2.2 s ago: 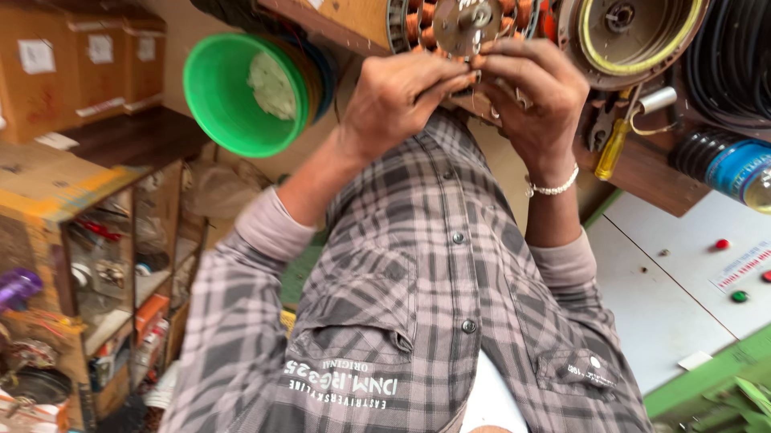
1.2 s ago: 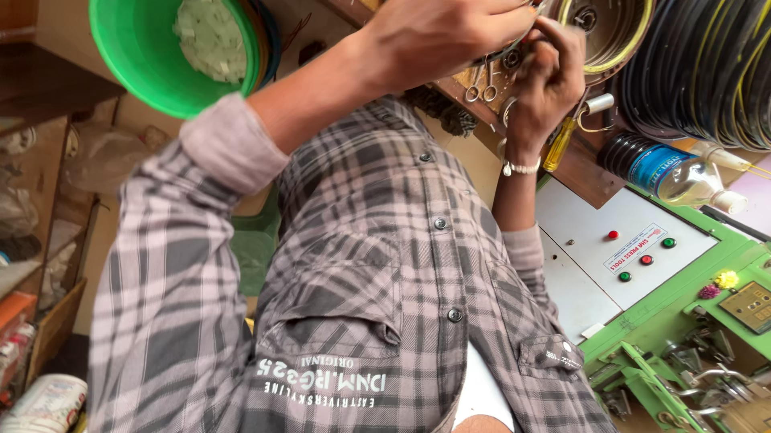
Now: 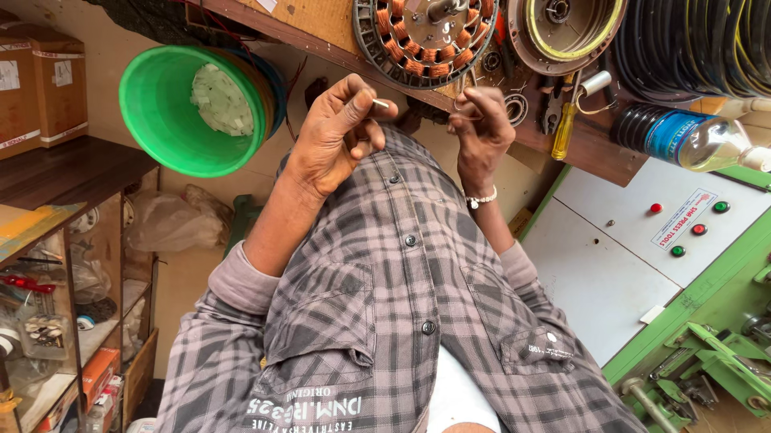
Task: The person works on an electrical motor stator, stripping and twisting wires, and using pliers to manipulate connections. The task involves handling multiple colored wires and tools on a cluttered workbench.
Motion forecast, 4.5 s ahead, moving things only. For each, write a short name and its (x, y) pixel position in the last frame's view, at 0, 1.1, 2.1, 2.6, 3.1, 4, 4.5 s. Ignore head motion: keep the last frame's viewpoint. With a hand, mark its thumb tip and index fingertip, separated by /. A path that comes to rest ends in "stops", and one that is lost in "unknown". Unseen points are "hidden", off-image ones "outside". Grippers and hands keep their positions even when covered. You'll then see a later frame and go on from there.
copper-wound motor stator: (426, 19) (420, 26) (427, 21) (431, 11) (434, 1) (428, 2) (428, 2)
small white insulating sleeve: (381, 103) (394, 39) (397, 44) (396, 45) (401, 51) (418, 65) (433, 77)
left hand: (362, 90)/(368, 96) (392, 43)/outside (394, 46)/outside (393, 46)/outside (408, 65)/outside (416, 72)/(372, 3) (420, 73)/(424, 64)
right hand: (452, 110)/(462, 91) (426, 71)/(433, 68) (427, 80)/(431, 73) (426, 79)/(432, 74) (423, 74)/(433, 56) (432, 71)/(436, 61) (428, 85)/(439, 64)

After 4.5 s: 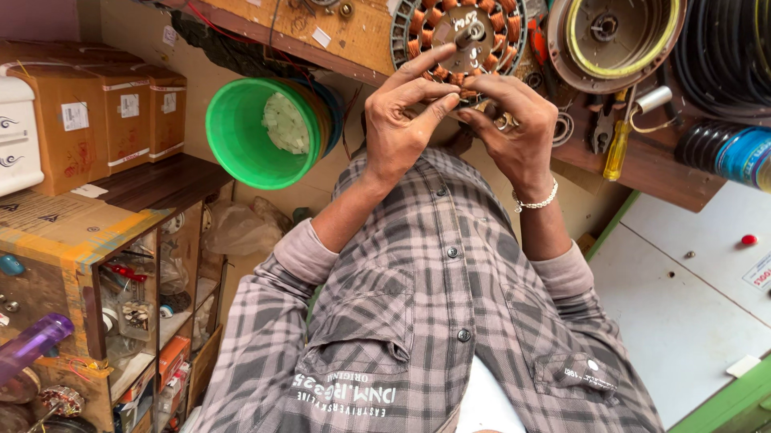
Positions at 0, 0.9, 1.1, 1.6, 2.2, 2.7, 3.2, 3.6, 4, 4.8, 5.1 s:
copper-wound motor stator: (459, 36) (460, 55) (454, 51) (455, 33) (434, 31) stops
left hand: (450, 97)/(454, 89) (441, 82)/(437, 72) (388, 55)/(368, 37) (387, 20)/(395, 21) (487, 72)/(486, 36) (479, 62)/(476, 43) (478, 59)/(472, 47) (476, 63)/(474, 48) (474, 61)/(471, 45) (481, 66)/(482, 48) (482, 66)/(483, 48)
right hand: (460, 107)/(468, 89) (530, 66)/(522, 51) (504, 49)/(507, 37) (508, 54)/(521, 69) (504, 42)/(497, 59) (503, 37)/(494, 54) (505, 38)/(498, 52) (527, 58)/(535, 48) (497, 55)/(489, 48) (510, 48)/(525, 27) (498, 61)/(499, 53)

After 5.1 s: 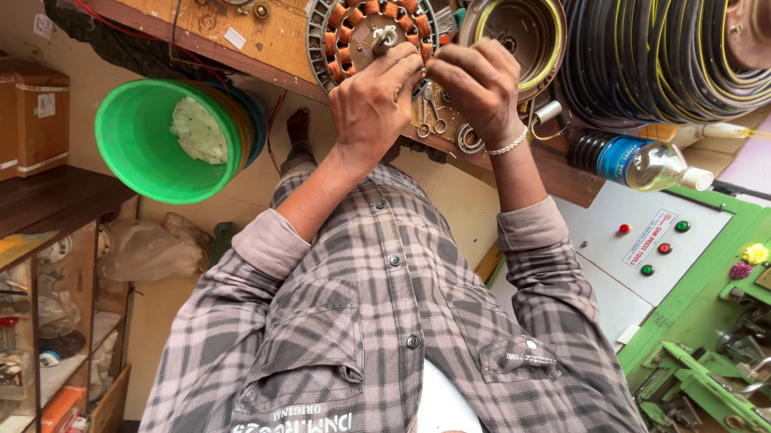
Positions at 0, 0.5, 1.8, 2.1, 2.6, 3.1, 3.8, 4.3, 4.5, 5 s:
left hand: (418, 74)/(418, 56) (412, 72)/(419, 53) (407, 74)/(417, 52) (394, 96)/(400, 40) (398, 76)/(415, 49) (412, 77)/(418, 58) (417, 81)/(422, 63) (419, 78)/(422, 62) (418, 79)/(423, 61) (412, 79)/(415, 64)
right hand: (433, 70)/(434, 62) (463, 52)/(461, 38) (438, 48)/(430, 71) (437, 63)/(423, 50) (450, 45)/(440, 78) (422, 73)/(434, 72) (430, 75)/(437, 70) (465, 56)/(474, 41) (439, 72)/(433, 67) (458, 59)/(431, 81)

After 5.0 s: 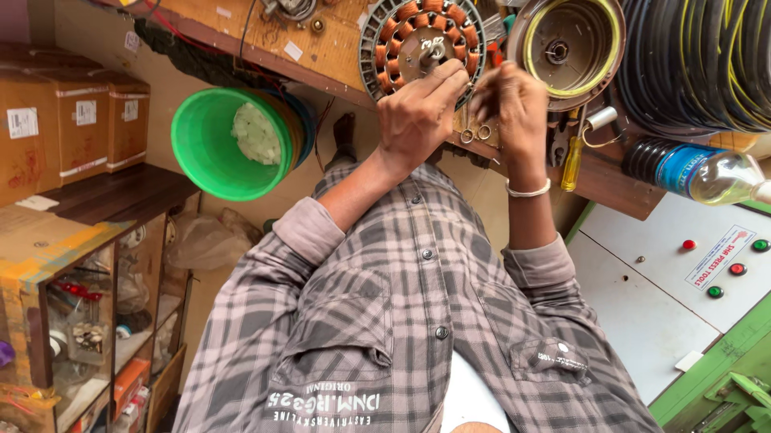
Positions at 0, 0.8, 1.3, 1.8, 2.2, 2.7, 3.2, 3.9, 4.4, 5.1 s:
left hand: (457, 86)/(460, 72) (446, 98)/(462, 74) (447, 91)/(459, 69) (447, 93)/(459, 70) (416, 89)/(421, 72) outside outside outside outside outside
right hand: (503, 66)/(476, 88) (492, 70)/(477, 97) (472, 81)/(481, 75) (498, 80)/(496, 85) (568, 98)/(562, 100) (529, 166)/(525, 168) (541, 184)/(525, 184) outside outside outside

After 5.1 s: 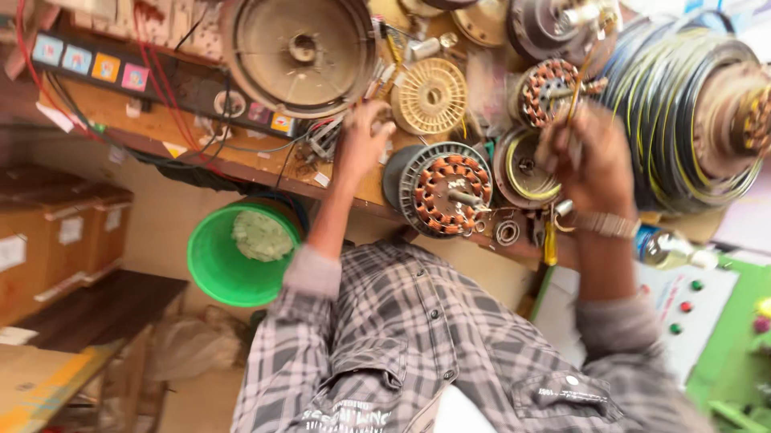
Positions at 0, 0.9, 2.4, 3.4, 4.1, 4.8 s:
bunch of yellow, red and blue lead wires: (578, 90) (474, 265) (517, 267) (378, 274) (467, 275) (466, 292)
left hand: (390, 127)/(385, 105) (497, 281)/(504, 274) (504, 260)/(503, 256) (315, 249)/(328, 236) (457, 294)/(459, 288) (464, 306)/(465, 300)
right hand: (580, 116)/(565, 133) (500, 298)/(500, 294) (548, 294)/(550, 283) (464, 283)/(459, 262) (466, 299)/(486, 264) (472, 307)/(482, 303)

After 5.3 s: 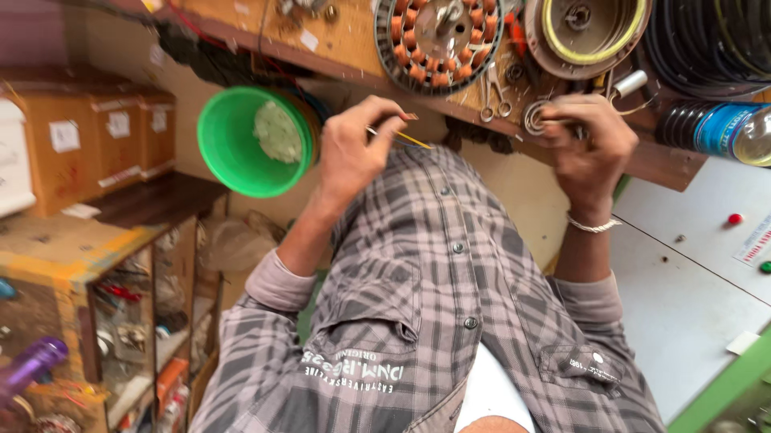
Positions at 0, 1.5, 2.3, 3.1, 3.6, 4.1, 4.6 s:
bunch of yellow, red and blue lead wires: (407, 137) (497, 55) (497, 50) (488, 63) (493, 61) (472, 71) (476, 59)
left hand: (402, 116)/(401, 110) (496, 53)/(491, 45) (498, 59)/(488, 55) (499, 54)/(489, 52) (490, 55)/(498, 35) (491, 53)/(498, 32) (495, 53)/(497, 39)
right hand: (536, 110)/(547, 103) (523, 46)/(528, 45) (504, 32)/(514, 27) (504, 49)/(514, 41) (497, 55)/(506, 45) (502, 37)/(510, 32) (502, 33)/(507, 32)

